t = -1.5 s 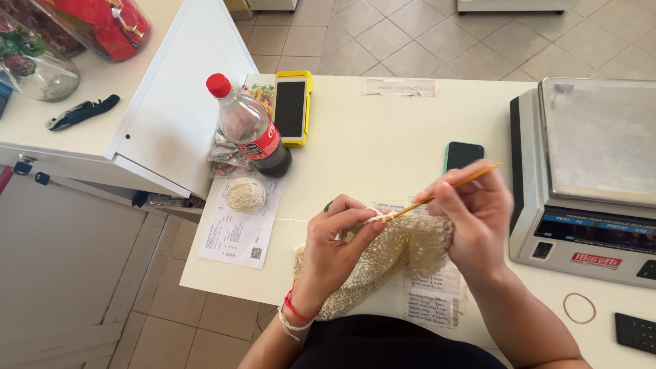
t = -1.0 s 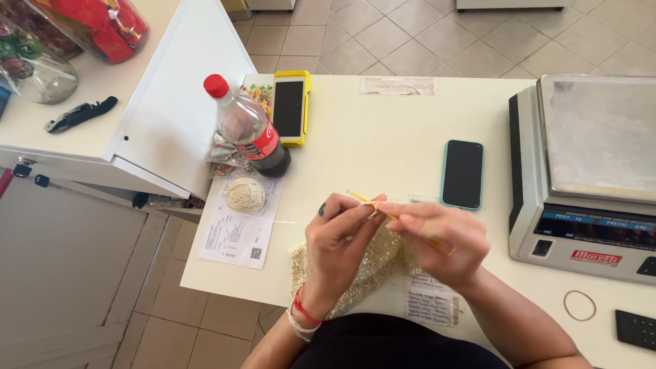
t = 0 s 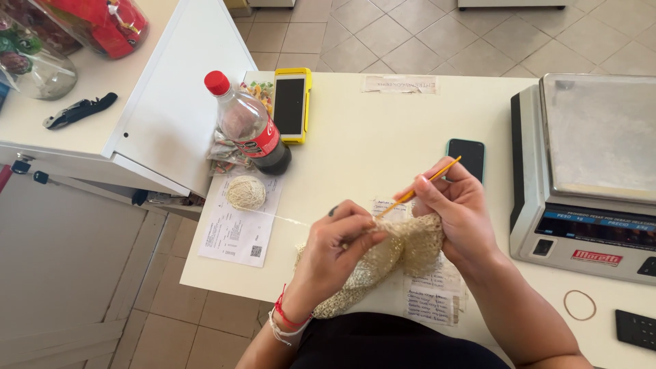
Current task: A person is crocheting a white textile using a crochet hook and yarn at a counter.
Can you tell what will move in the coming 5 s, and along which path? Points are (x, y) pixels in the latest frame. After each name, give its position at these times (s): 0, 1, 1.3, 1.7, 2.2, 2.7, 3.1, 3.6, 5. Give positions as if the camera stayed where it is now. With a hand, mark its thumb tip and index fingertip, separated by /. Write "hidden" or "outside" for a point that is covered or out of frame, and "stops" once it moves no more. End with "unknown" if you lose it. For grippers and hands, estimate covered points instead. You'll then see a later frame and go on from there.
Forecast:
golden crochet hook: (418, 188) (382, 177) (398, 180) (388, 177) (399, 179) (397, 197) (409, 181) (386, 211) (401, 177)
left hand: (384, 235)/(379, 235) (357, 198)/(360, 201) (373, 209)/(376, 210) (365, 219)/(359, 209) (360, 211)/(361, 212) (364, 212)/(369, 219) (368, 214)/(369, 215) (360, 205)/(360, 201) (367, 224)/(370, 223)
right hand: (419, 179)/(429, 187) (391, 205)/(382, 161) (388, 180)/(372, 183) (383, 175)/(384, 170) (385, 181)/(392, 179) (379, 202)/(388, 197) (400, 178)/(406, 177) (368, 213)/(374, 213) (405, 166)/(405, 171)

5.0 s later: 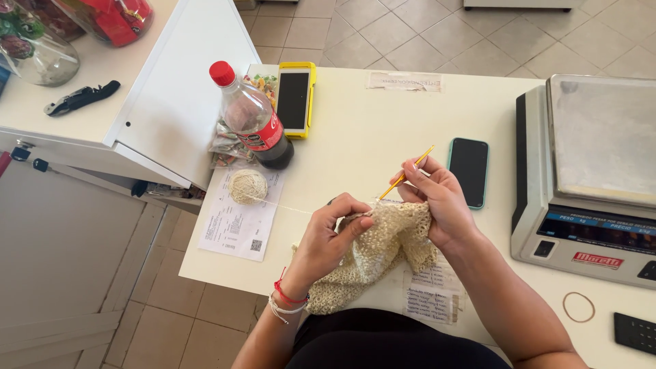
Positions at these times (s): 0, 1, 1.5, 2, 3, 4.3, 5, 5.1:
golden crochet hook: (406, 173) (410, 191) (392, 214) (419, 177) (421, 179) (378, 219) (407, 188) (397, 204)
cream crocheted textile: (371, 250) (364, 252) (361, 256) (366, 252) (368, 257) (356, 259) (364, 250) (363, 252)
left hand: (371, 219)/(374, 218) (366, 211)/(361, 211) (367, 210)/(363, 209) (363, 209)/(365, 209) (372, 228)/(380, 229) (369, 216)/(362, 209) (363, 208)/(361, 206) (356, 203)/(353, 195)
right hand: (410, 162)/(409, 167) (393, 190)/(405, 191) (373, 209)/(377, 211) (412, 174)/(419, 172) (418, 176)/(421, 174) (367, 213)/(364, 217) (399, 188)/(406, 187) (389, 204)/(395, 207)

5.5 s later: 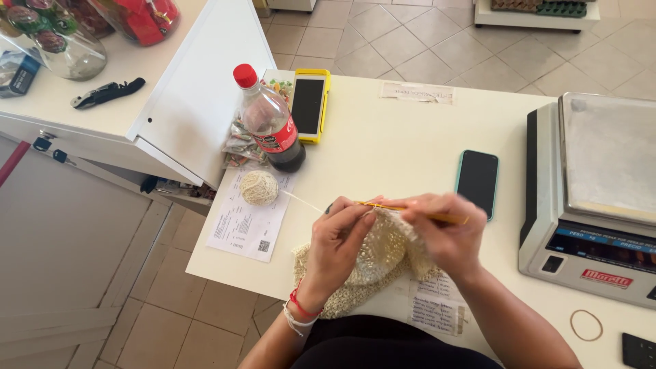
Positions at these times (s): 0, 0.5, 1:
golden crochet hook: (410, 211) (430, 186) (412, 189)
left hand: (378, 213)/(385, 210) (379, 225)/(387, 232) (374, 216)/(376, 212)
right hand: (396, 213)/(404, 212) (433, 176)/(435, 176) (415, 183)/(422, 191)

